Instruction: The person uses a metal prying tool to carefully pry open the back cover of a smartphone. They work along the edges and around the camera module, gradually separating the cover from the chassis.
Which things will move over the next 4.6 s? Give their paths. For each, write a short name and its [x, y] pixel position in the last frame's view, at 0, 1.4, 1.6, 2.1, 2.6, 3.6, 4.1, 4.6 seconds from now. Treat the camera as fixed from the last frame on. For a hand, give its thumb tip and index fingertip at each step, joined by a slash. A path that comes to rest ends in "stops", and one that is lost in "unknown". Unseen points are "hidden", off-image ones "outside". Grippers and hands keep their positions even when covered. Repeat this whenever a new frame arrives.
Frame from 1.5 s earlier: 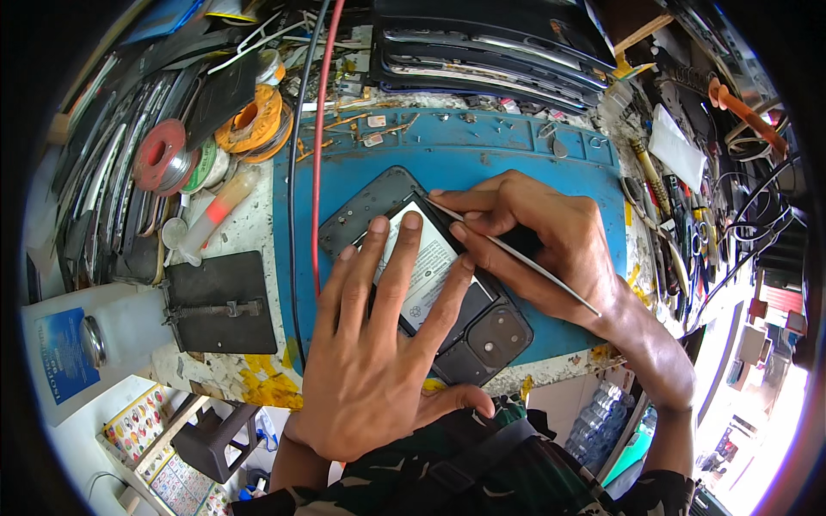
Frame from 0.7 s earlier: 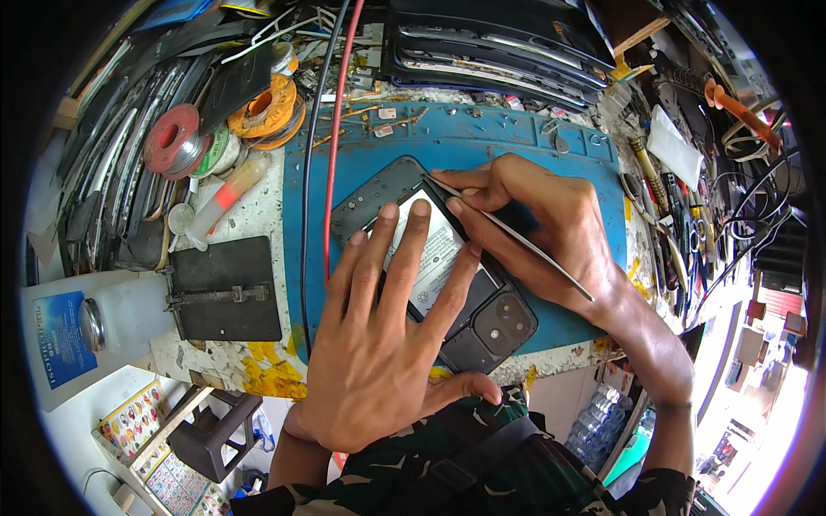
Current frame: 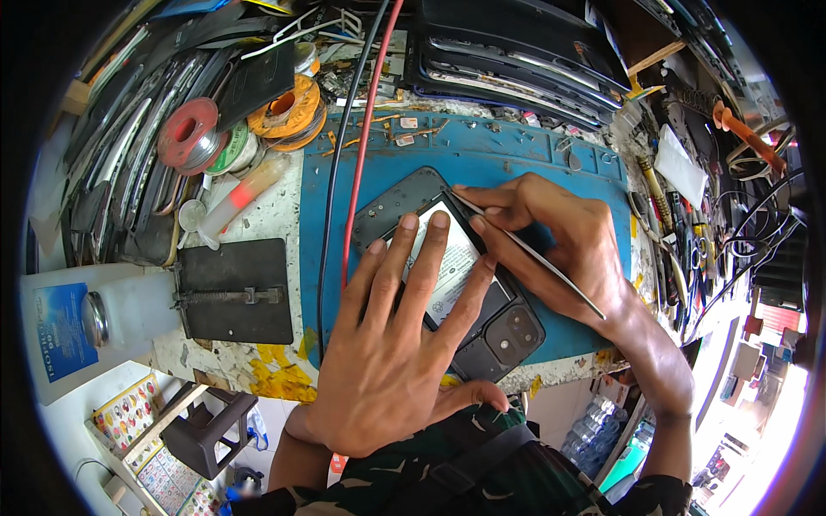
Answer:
metal tweezers: [529, 253] [519, 221] [542, 253] [538, 253] [538, 259] [533, 262] [526, 253] [592, 273]
right hand: [476, 222]/[503, 223] [472, 201]/[493, 202] [485, 228]/[509, 227] [490, 233]/[509, 231] [492, 246]/[513, 239] [481, 235]/[494, 220] [470, 216]/[479, 206] [528, 270]/[543, 235]

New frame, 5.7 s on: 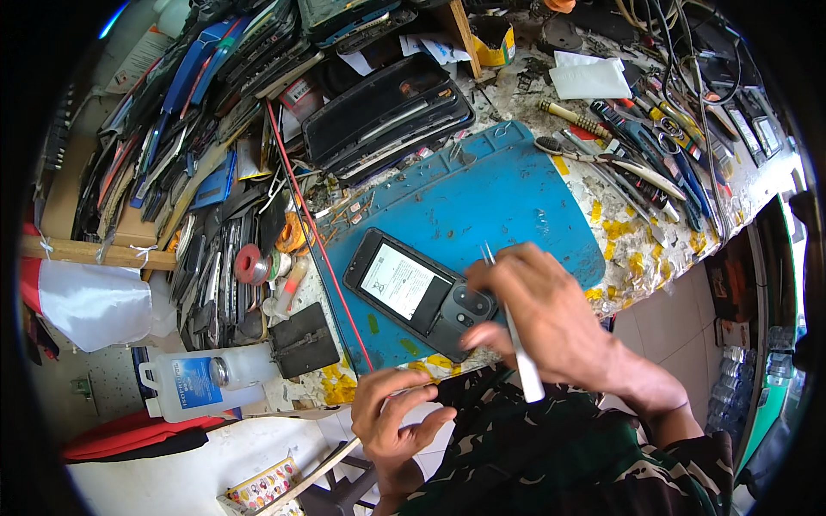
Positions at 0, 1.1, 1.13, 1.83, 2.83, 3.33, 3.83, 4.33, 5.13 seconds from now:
metal tweezers: [511, 322] [544, 333] [543, 332] [542, 328] [562, 301] [557, 288] [545, 274] [546, 265] [502, 245]
left hand: [463, 401]/[429, 392] [506, 368]/[475, 319] [506, 369]/[476, 319] [508, 381]/[482, 324] [537, 405]/[472, 292] [529, 390]/[497, 337] [506, 370]/[475, 322] [510, 379]/[482, 322] [507, 380]/[482, 322]
right hand: [451, 355]/[487, 291] [513, 332]/[537, 322] [514, 331]/[536, 322] [513, 332]/[537, 320] [526, 302]/[532, 272] [522, 297]/[524, 280] [503, 287]/[521, 264] [502, 285]/[519, 255] [460, 256]/[481, 232]

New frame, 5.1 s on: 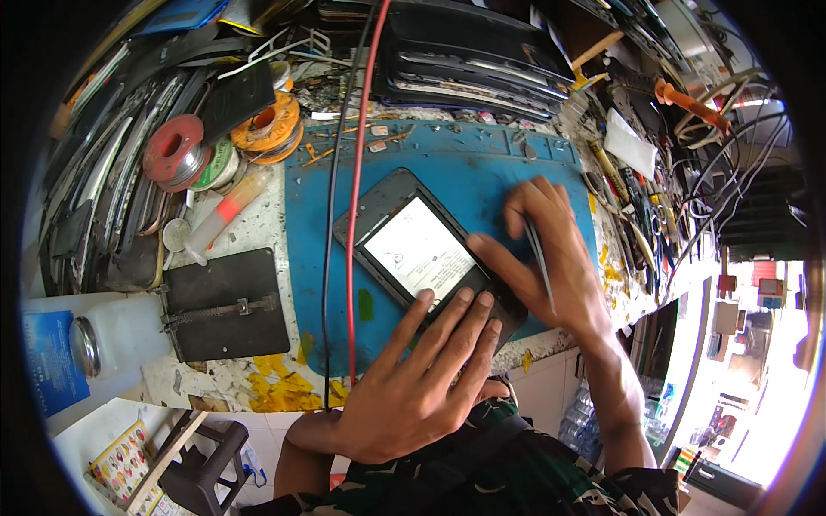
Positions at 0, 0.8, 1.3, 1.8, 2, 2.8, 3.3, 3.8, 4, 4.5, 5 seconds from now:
metal tweezers: [539, 254] [559, 268] [533, 240] [491, 194] [538, 240] [488, 201] [515, 239] [552, 277] [511, 241] [487, 213] [450, 171]
left hand: [498, 391]/[485, 326] [495, 394]/[494, 330] [493, 396]/[492, 332] [494, 396]/[491, 330] [496, 394]/[493, 328] [483, 395]/[493, 328] [482, 392]/[488, 326] [485, 388]/[484, 323] [481, 390]/[484, 325] [481, 385]/[485, 322] [480, 382]/[487, 321]
right hand: [479, 245]/[519, 231] [496, 268]/[535, 261] [462, 225]/[514, 220] [432, 191]/[487, 187] [457, 223]/[508, 221] [429, 199]/[477, 191] [453, 226]/[498, 219] [488, 264]/[536, 262] [454, 226]/[502, 224] [437, 205]/[474, 195] [405, 176]/[441, 161]

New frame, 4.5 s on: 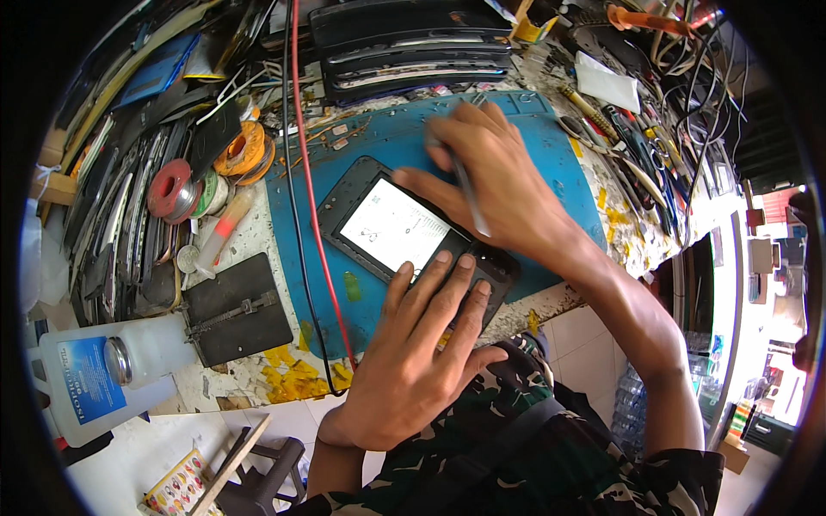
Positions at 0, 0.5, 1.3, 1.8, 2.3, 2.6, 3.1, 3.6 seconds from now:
metal tweezers: [463, 181] [420, 150] [462, 171] [526, 223] [526, 237] [574, 281] [546, 290] [546, 288]
left hand: [493, 356]/[482, 289] [493, 353]/[484, 287] [495, 354]/[484, 286] [491, 351]/[477, 289] [490, 348]/[473, 288] [493, 357]/[477, 294] [498, 369]/[477, 308] [501, 364]/[475, 304]
right hand: [411, 184]/[447, 167] [377, 165]/[410, 143] [404, 178]/[445, 167] [480, 237]/[522, 218] [484, 245]/[513, 231] [540, 280]/[544, 239] [514, 293]/[517, 262] [515, 291]/[517, 263]

